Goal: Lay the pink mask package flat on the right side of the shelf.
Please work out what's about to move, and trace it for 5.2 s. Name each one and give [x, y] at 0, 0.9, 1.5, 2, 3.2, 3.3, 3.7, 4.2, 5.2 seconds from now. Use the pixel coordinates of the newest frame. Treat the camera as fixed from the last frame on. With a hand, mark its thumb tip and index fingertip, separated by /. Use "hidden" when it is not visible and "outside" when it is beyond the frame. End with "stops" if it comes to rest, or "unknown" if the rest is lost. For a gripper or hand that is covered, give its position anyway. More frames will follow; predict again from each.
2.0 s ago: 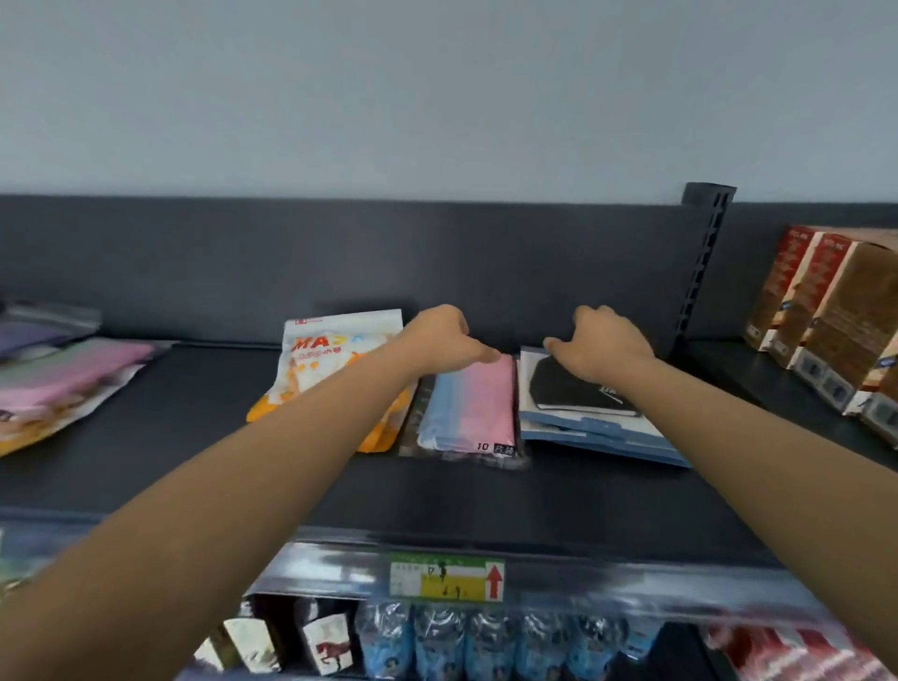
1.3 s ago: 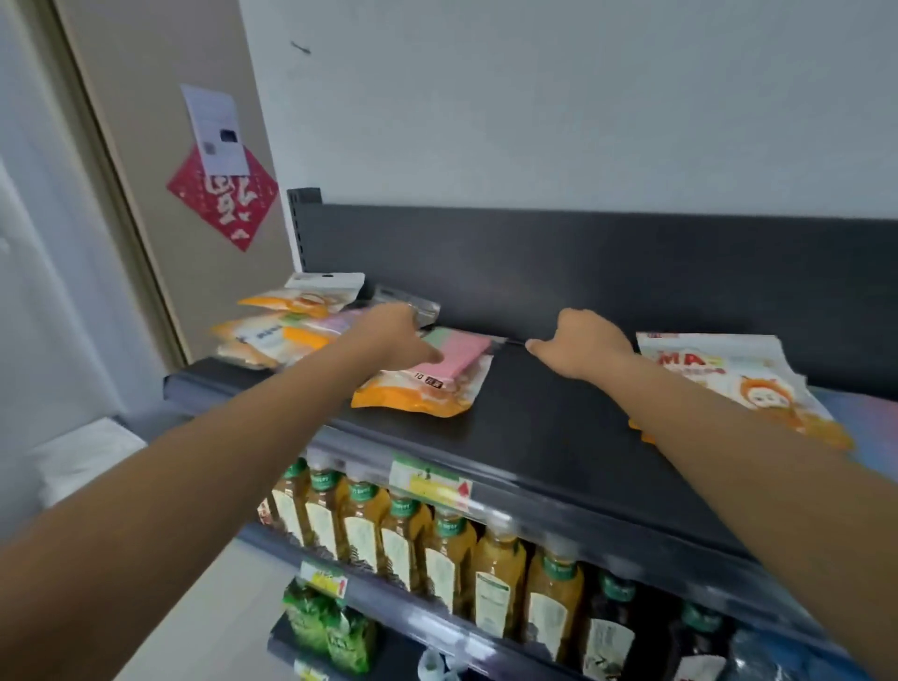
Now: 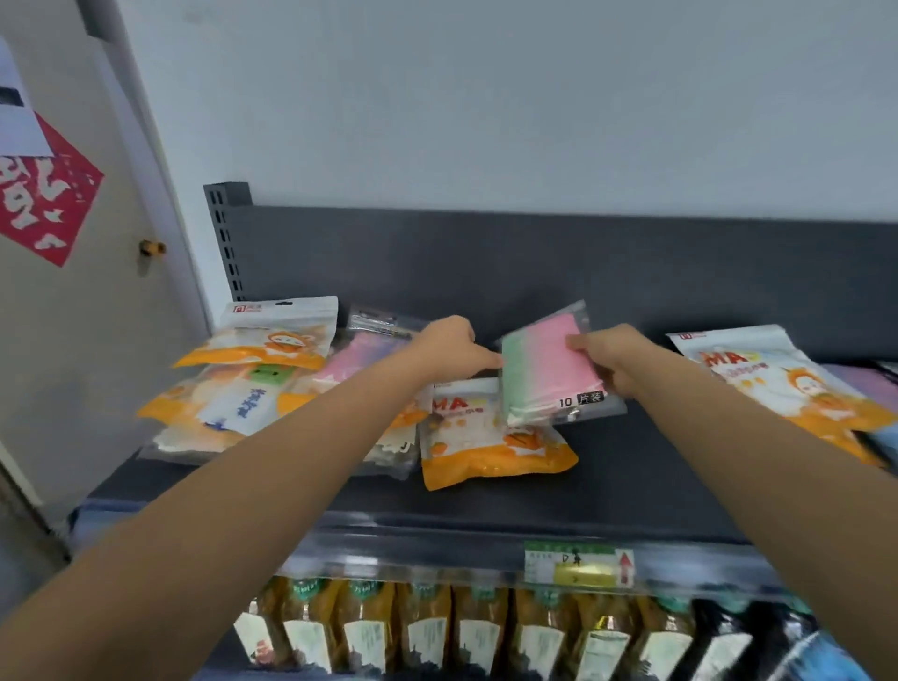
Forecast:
green-and-pink mask package: [553, 369] [636, 421] [636, 421] [636, 421] [636, 421] [636, 421] [634, 446] [759, 369] [877, 432]
pink-and-purple mask package: [362, 354] [362, 354] [392, 350] [400, 347] [596, 384] [591, 385] [600, 386] [737, 299] [883, 383]
left hand: [508, 356]/[475, 357] [571, 360]/[546, 354] [402, 373]/[362, 359] [443, 356]/[398, 355] [620, 385]/[560, 364] [616, 383]/[558, 368] [622, 388]/[593, 386] [768, 308]/[717, 302] outside/[881, 362]
right hand: [564, 344]/[572, 351] [625, 368]/[618, 376] [413, 376]/[428, 382] [455, 367]/[448, 361] [682, 409]/[673, 404] [670, 400]/[663, 391] [659, 409]/[680, 397] [805, 336]/[845, 323] outside

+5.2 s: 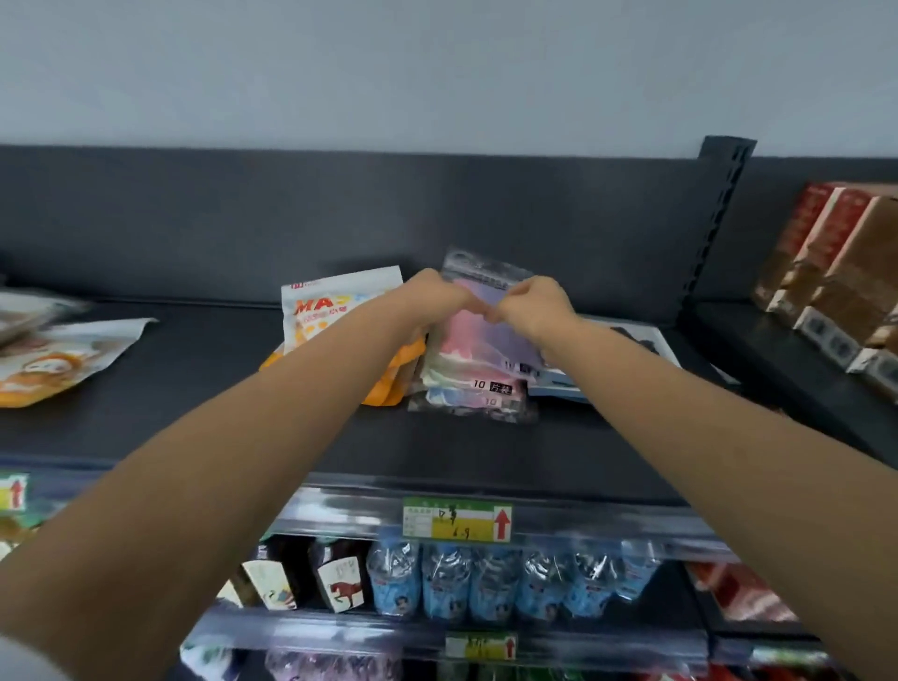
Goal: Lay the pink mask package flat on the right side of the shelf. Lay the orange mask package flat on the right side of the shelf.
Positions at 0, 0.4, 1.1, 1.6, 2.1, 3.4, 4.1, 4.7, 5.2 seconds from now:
orange cartoon mask package: [59, 359] [59, 359] [59, 359] [45, 367] [133, 273] [348, 292] [330, 317] stops
orange cartoon mask package: [21, 312] [21, 312] [21, 312] [21, 312] [21, 312] [21, 312] [21, 312] outside outside
left hand: [496, 312]/[458, 303] [385, 273]/[368, 272] outside [34, 338]/[39, 337] [98, 276]/[110, 262] [339, 284]/[332, 286] [173, 283]/[135, 269] outside outside
right hand: [489, 312]/[498, 305] [419, 287]/[432, 278] [83, 357]/[107, 361] [92, 340]/[137, 335] [183, 259]/[177, 252] [363, 277]/[403, 274] [207, 283]/[255, 263] outside/[2, 325] outside

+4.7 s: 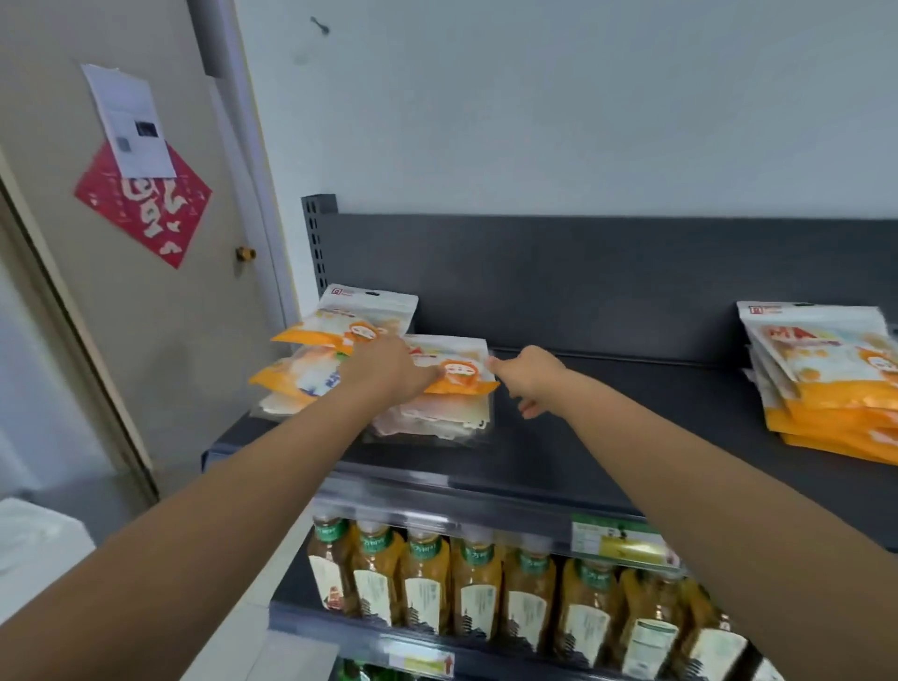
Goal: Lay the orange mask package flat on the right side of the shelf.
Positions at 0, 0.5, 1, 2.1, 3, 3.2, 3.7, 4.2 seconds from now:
orange cartoon mask package: [446, 366] [492, 347] [716, 321] [836, 342] [828, 351] stops
orange cartoon mask package: [348, 319] [348, 319] [348, 319] [348, 319] [348, 319] [348, 319] [362, 322] [416, 293]
left hand: [446, 361]/[395, 352] [504, 356]/[464, 346] [738, 339]/[666, 312] outside/[829, 329] [453, 322]/[387, 299] [357, 312]/[302, 304] [339, 320]/[291, 318] [398, 313]/[362, 317]
right hand: [488, 356]/[506, 376] [541, 370]/[545, 362] [780, 346]/[782, 337] outside [538, 336]/[552, 344] [447, 326]/[475, 351] [376, 320]/[392, 355] [442, 322]/[454, 336]

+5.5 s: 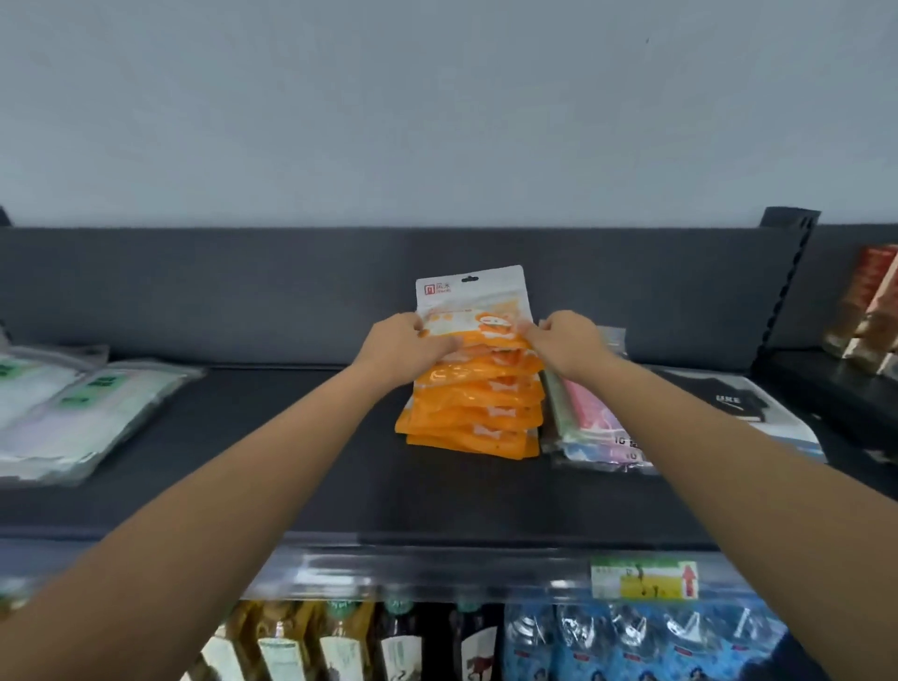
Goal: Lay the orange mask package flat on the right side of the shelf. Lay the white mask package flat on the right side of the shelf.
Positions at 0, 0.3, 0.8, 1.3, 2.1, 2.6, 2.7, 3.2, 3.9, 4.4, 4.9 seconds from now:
white mask package with green label: [91, 409] [91, 409] [91, 409] [91, 409] [79, 395] [141, 346] [164, 344] [408, 348] [356, 322] [333, 373] [332, 425]
left hand: [463, 332]/[430, 324] [452, 325]/[418, 320] [281, 347]/[234, 339] outside [39, 379]/[56, 365] [100, 349]/[109, 337] [128, 347]/[114, 336] [384, 337]/[369, 342] [328, 307]/[327, 314] [300, 372]/[299, 368] [306, 415]/[285, 412]
right hand: [519, 317]/[548, 351] [511, 315]/[545, 357] [397, 304]/[424, 287] [87, 376]/[156, 379] [77, 394]/[125, 388] [132, 342]/[184, 337] [177, 338]/[213, 335] [448, 355]/[472, 325] [386, 338]/[409, 309] [347, 376]/[386, 350] [333, 419]/[389, 399]

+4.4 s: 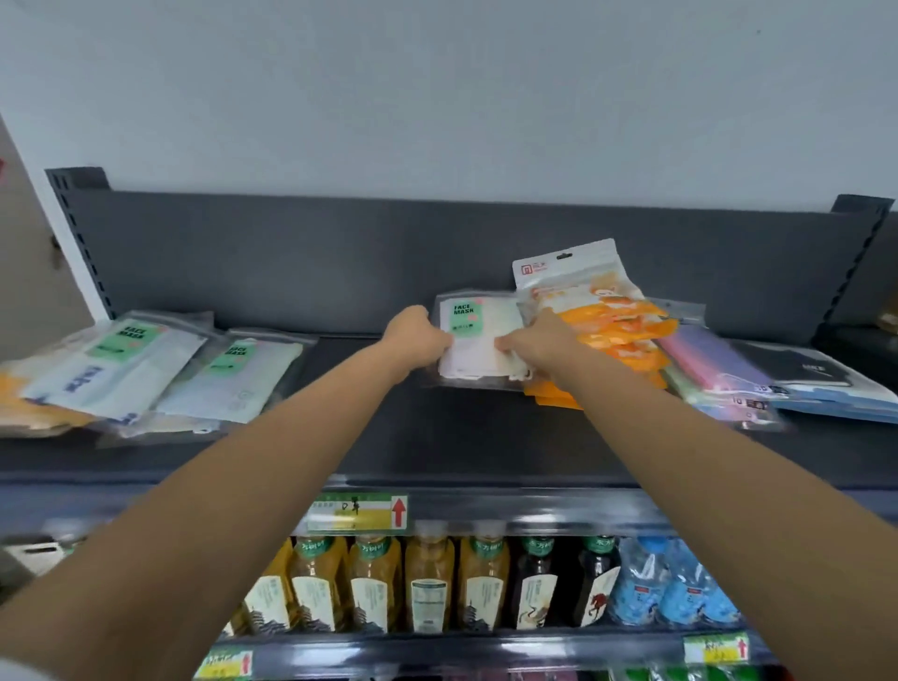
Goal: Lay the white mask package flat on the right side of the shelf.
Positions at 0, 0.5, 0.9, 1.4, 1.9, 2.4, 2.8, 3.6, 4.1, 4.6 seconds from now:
white mask package with green label: [480, 338] [471, 388] [469, 404] stops
white mask package with green label: [236, 376] [236, 376] [236, 376] [218, 381] [257, 335] [455, 355] [464, 385] [466, 396] stops
white mask package with blue lettering: [119, 366] [119, 366] [119, 366] [119, 366] [119, 366] [119, 366] [119, 366] [129, 369] [167, 340] [359, 333]
left hand: [447, 337]/[439, 334] [442, 379]/[426, 375] [388, 356]/[358, 337] [230, 374]/[205, 346] [252, 331]/[231, 323] [448, 368]/[423, 353] [431, 358]/[388, 334] [129, 356]/[93, 348] [162, 303]/[155, 327] [350, 298]/[343, 319]
right hand: [498, 341]/[521, 319] [471, 382]/[511, 365] [433, 365]/[453, 373] [244, 365]/[288, 355] [277, 342]/[324, 317] [468, 354]/[493, 338] [445, 358]/[462, 346] [169, 363]/[192, 355] [219, 329]/[238, 321] [406, 321]/[426, 311]

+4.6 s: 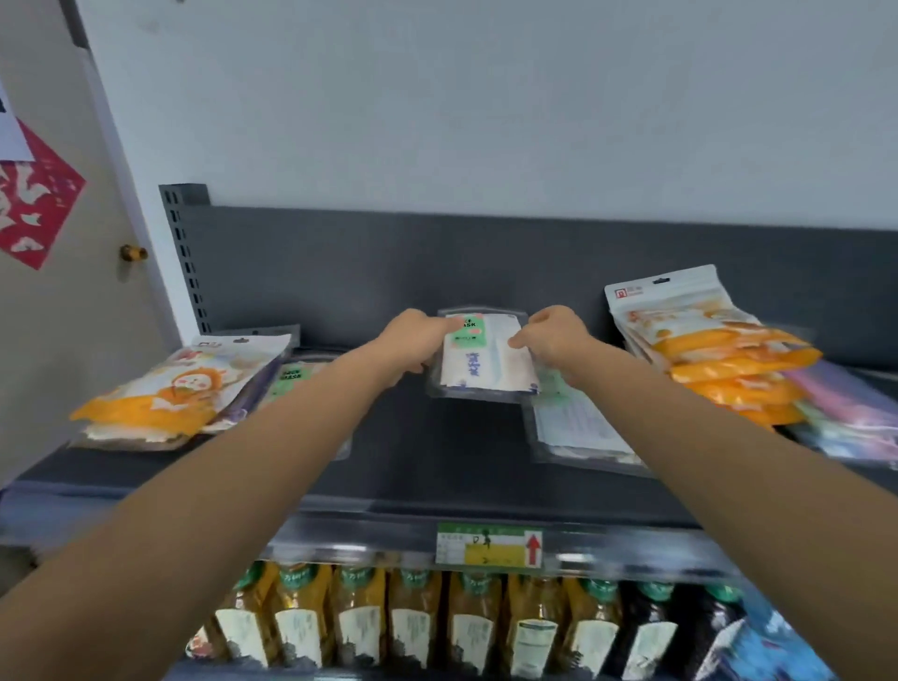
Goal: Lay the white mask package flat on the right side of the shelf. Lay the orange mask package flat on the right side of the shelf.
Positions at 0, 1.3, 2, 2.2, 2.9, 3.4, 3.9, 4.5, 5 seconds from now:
white mask package with blue lettering: [484, 354] [536, 368] [557, 413] [557, 413] [557, 413] [557, 413] [557, 413] hidden hidden
pinkish-white mask package with green label: [297, 393] [297, 393] [297, 393] [297, 393] [336, 378] [526, 378] [537, 391] stops
left hand: [461, 316]/[453, 338] [482, 357]/[469, 322] [419, 362]/[392, 340] [343, 381]/[310, 358] [338, 356]/[313, 359] [514, 370]/[487, 369] [478, 351]/[429, 337] [203, 337]/[151, 333] [162, 351]/[121, 358]
right hand: [515, 341]/[530, 331] [593, 367]/[598, 354] [500, 367]/[520, 358] [402, 372]/[421, 359] [378, 367]/[371, 350] [544, 358]/[555, 354] [498, 362]/[513, 342] [271, 366]/[304, 375] [196, 374]/[222, 379]

